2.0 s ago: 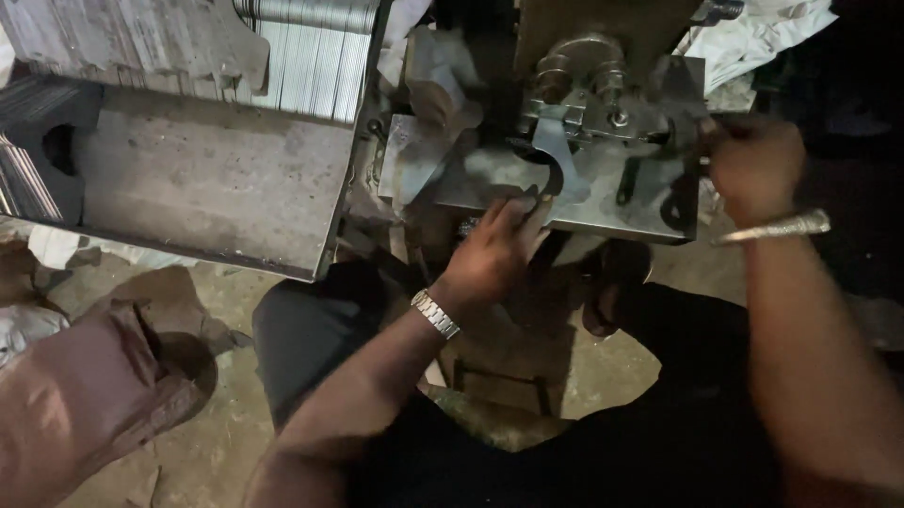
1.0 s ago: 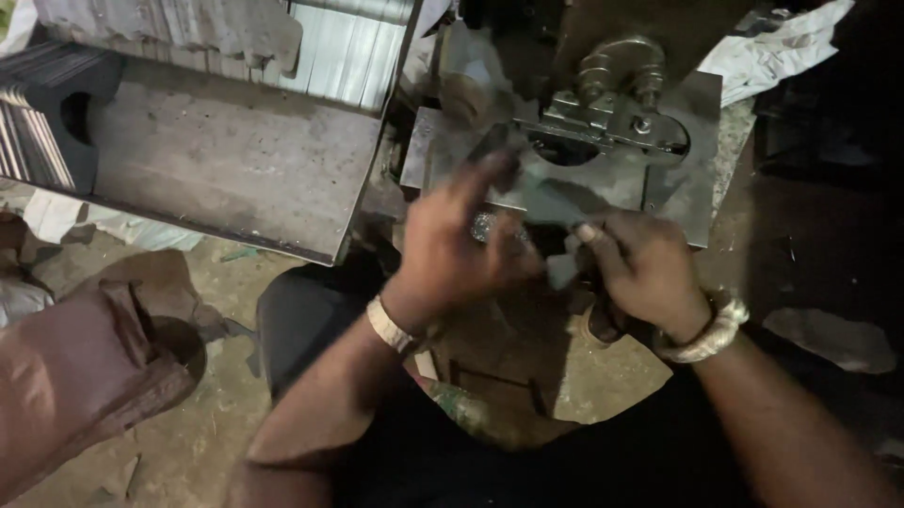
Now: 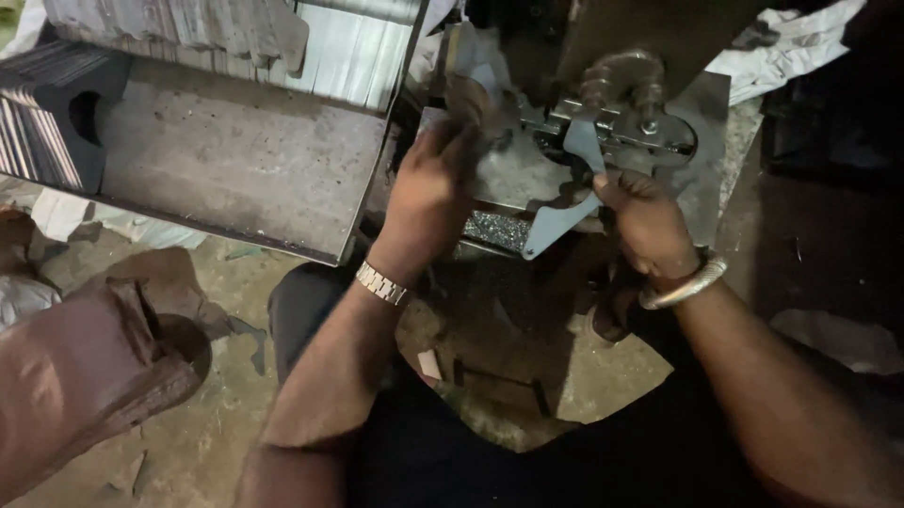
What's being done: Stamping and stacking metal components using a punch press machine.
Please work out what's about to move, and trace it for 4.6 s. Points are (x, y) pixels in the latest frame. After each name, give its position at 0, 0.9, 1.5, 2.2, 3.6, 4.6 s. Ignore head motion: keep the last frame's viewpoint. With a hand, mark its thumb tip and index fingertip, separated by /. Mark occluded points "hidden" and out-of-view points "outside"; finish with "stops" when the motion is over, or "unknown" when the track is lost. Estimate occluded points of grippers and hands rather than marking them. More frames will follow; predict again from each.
notched metal plate: (599, 195) (721, 196) (701, 162) (700, 160) (700, 160) hidden
notched metal plate: (497, 113) (532, 157) (592, 179) (597, 178) (621, 225) hidden
notched metal plate: hidden (495, 109) (495, 109) (495, 109) (582, 191) (600, 187)
left hand: (466, 169)/(473, 128) (507, 206)/(524, 168) (553, 240)/(580, 204) (575, 249)/(582, 219) (545, 249)/(556, 219) (569, 239)/(578, 204)
right hand: (597, 180)/(588, 190) (738, 180)/(732, 181) (723, 156)/(728, 147) (613, 237)/(593, 189) (638, 206)/(632, 212) (648, 204)/(648, 163)

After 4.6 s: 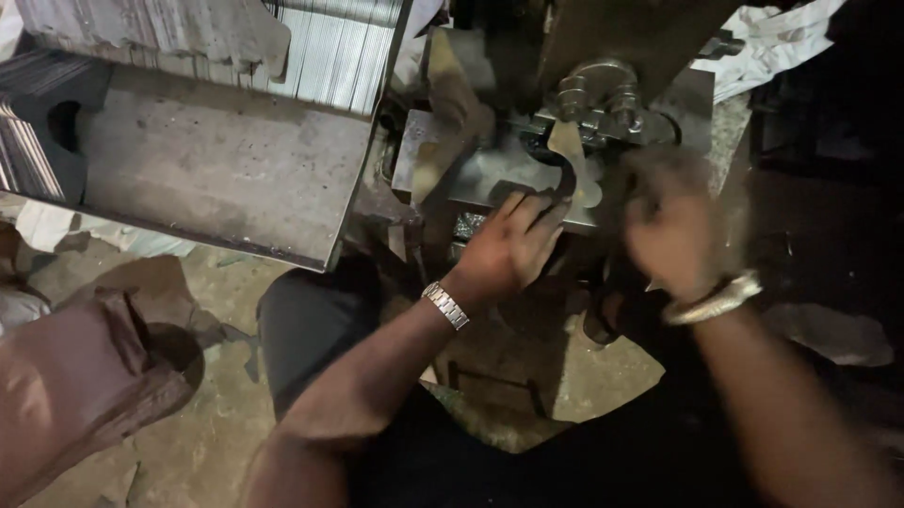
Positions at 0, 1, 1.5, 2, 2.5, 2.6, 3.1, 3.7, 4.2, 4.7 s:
notched metal plate: (586, 183) (577, 190) (595, 200) (708, 178) (683, 156) (683, 156) (683, 156) hidden hidden hidden
notched metal plate: (473, 120) (473, 120) (576, 191) (586, 182) (585, 183) (588, 178) (569, 230) (596, 201) (654, 193) (714, 186)
notched metal plate: hidden hidden (476, 118) (476, 118) (476, 118) (476, 118) (476, 118) (512, 166) (545, 209) (575, 190)
left hand: (558, 237)/(566, 201) (454, 159)/(457, 123) (525, 235)/(541, 204) (558, 238)/(563, 200) (552, 242)/(568, 207) (558, 241)/(567, 201) (512, 212)/(509, 171) (438, 180)/(448, 133) (500, 255)/(512, 224) (543, 257)/(560, 223)
right hand: (637, 200)/(636, 159) (583, 158)/(567, 183) (596, 185)/(589, 195) (725, 186)/(730, 178) (714, 148)/(729, 132) (691, 169)/(701, 150) (586, 243)/(582, 234) (611, 223)/(611, 194) unknown

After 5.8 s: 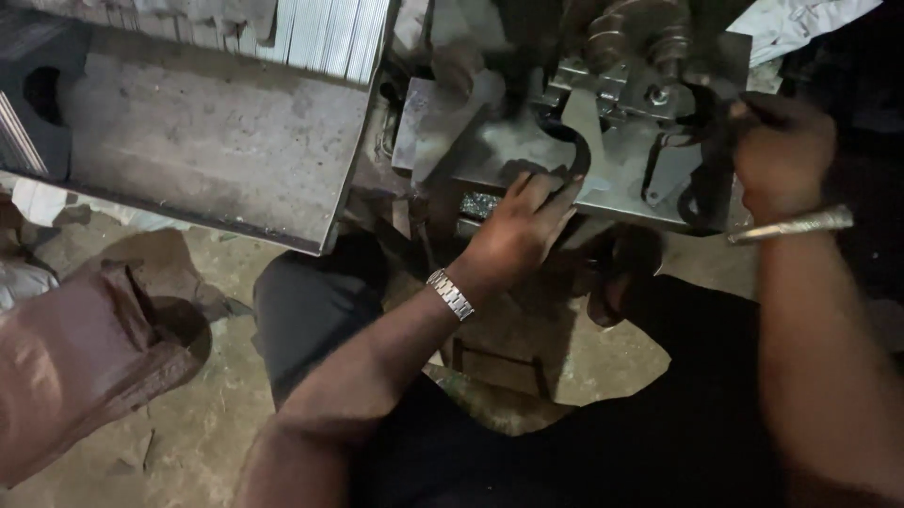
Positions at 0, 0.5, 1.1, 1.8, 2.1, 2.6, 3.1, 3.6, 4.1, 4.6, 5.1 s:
notched metal plate: (718, 124) (707, 121) (687, 115) hidden hidden hidden hidden hidden hidden hidden hidden
notched metal plate: (599, 152) (596, 147) (565, 206) (609, 161) (611, 161) (704, 182) (706, 116) (699, 116) (699, 116) hidden hidden
notched metal plate: (483, 87) (483, 87) (483, 87) (483, 87) (479, 87) (588, 152) (588, 150) (587, 145) (598, 168) (618, 177) (658, 213)
notched metal plate: hidden hidden hidden hidden hidden (465, 81) (465, 81) (465, 81) (465, 81) (493, 70) (607, 162)
left hand: (567, 222)/(580, 177) (565, 215)/(576, 168) (539, 195)/(542, 152) (453, 147)/(449, 98) (465, 161)/(470, 110) (548, 224)/(571, 177) (544, 222)/(573, 184) (553, 224)/(567, 193) (459, 130)/(447, 96) (483, 144)/(489, 109) (580, 219)/(592, 201)
right hand: (739, 118)/(743, 101) (702, 126)/(714, 112) (574, 210)/(571, 198) (584, 183)/(591, 160) (613, 195)/(620, 161) (718, 169)/(715, 177) (712, 108)/(741, 97) (579, 209)/(565, 160) (606, 136)/(601, 162) (521, 122)/(516, 109) (587, 106)/(584, 96)

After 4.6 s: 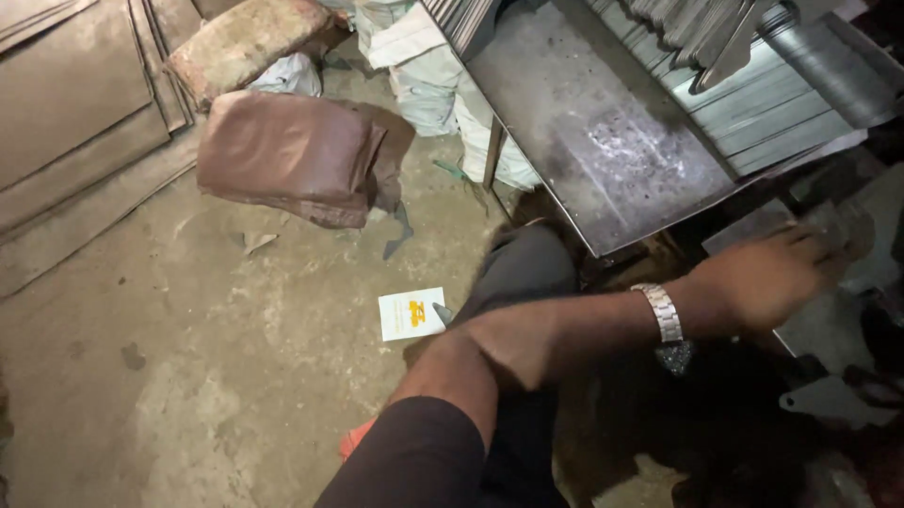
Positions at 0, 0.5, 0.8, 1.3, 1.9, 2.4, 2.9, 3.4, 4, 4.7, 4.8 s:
notched metal plate: (847, 405) (873, 472) outside outside outside outside outside outside hidden hidden hidden
notched metal plate: (869, 240) outside outside outside outside (894, 395) outside outside outside outside outside
notched metal plate: hidden hidden hidden (891, 239) (891, 239) (891, 239) (891, 239) outside outside outside outside
left hand: (801, 285)/(835, 264) (837, 416)/(864, 412) (793, 422)/(843, 399) (819, 377)/(892, 372) (851, 410)/outside (870, 305)/outside (819, 260)/(852, 221) (830, 381)/(873, 371) (824, 400)/(893, 393) (852, 406)/(888, 381) (847, 415)/(877, 365)
right hand: (785, 284)/(789, 270) (879, 324)/(881, 314) outside outside outside (877, 403)/(866, 400) outside/(903, 374) outside outside (868, 407)/(892, 361) (876, 415)/(893, 389)

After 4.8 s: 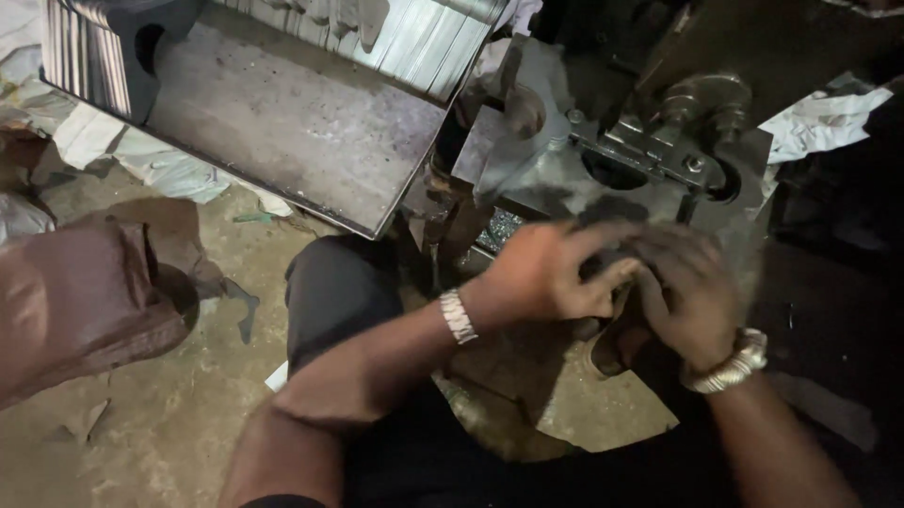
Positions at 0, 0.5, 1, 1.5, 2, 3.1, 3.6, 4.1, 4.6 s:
notched metal plate: (636, 251) (653, 211) (656, 208) (786, 248) (782, 196) (782, 196) (782, 196) hidden hidden
notched metal plate: (551, 120) (551, 120) (592, 158) (666, 210) (659, 196) (658, 215) (657, 216) (766, 261) (768, 210)
notched metal plate: hidden hidden hidden (573, 123) (573, 123) (573, 123) (584, 126) (670, 213) (666, 201)
left hand: (618, 281)/(619, 227) (527, 166)/(543, 120) (564, 179)/(578, 138) (624, 264)/(644, 224) (611, 257)/(635, 230) (539, 170)/(538, 136) (556, 170)/(562, 138) (633, 283)/(652, 247) (607, 256)/(632, 233)
right hand: (640, 265)/(637, 240) (668, 195)/(652, 208) (663, 192)/(648, 205) (786, 249)/(786, 243) (790, 194)/(810, 177) (670, 188)/(653, 215) (669, 189)/(656, 216) (787, 252)/(787, 246) (787, 188)/(795, 186)

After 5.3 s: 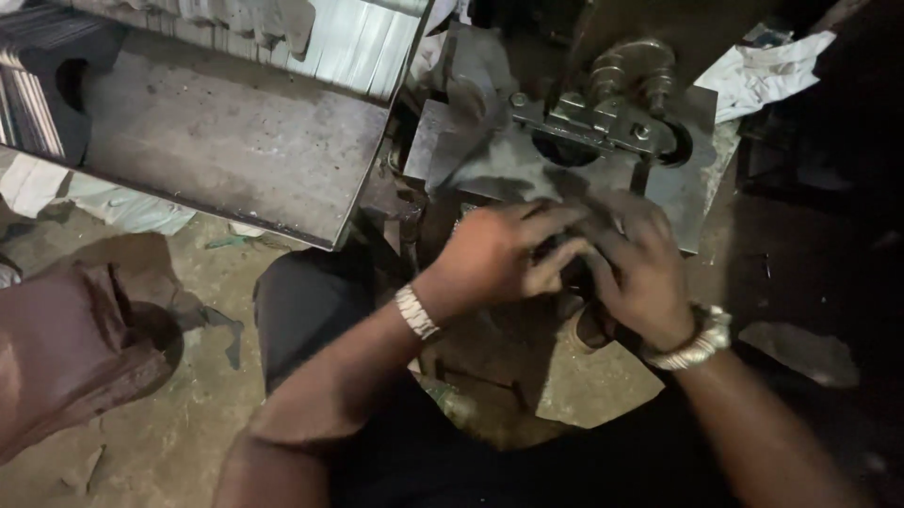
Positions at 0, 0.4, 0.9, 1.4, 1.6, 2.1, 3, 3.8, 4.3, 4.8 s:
notched metal plate: (593, 226) (574, 190) (571, 182) (692, 200) (725, 170) (722, 139) (722, 139) (722, 139) hidden hidden
notched metal plate: (492, 113) (492, 113) (492, 113) (587, 176) (611, 174) (613, 174) (592, 192) (615, 207) (715, 175) (715, 125)
notched metal plate: hidden hidden hidden (498, 110) (498, 110) (498, 110) (498, 110) (576, 193) (600, 179) (602, 178)
left hand: (571, 248)/(579, 206) (456, 159)/(449, 118) (480, 147)/(483, 111) (552, 229)/(570, 196) (578, 234)/(590, 195) (571, 236)/(587, 198) (477, 156)/(478, 114) (543, 226)/(564, 199) (572, 232)/(585, 198) (571, 233)/(584, 198)
right hand: (589, 248)/(588, 220) (594, 176)/(587, 195) (597, 164)/(579, 180) (710, 196)/(710, 196) (742, 175)/(747, 165) (722, 146)/(741, 134) (602, 161)/(581, 182) (629, 202)/(616, 205) (730, 152)/(728, 148) (678, 179)/(684, 162)

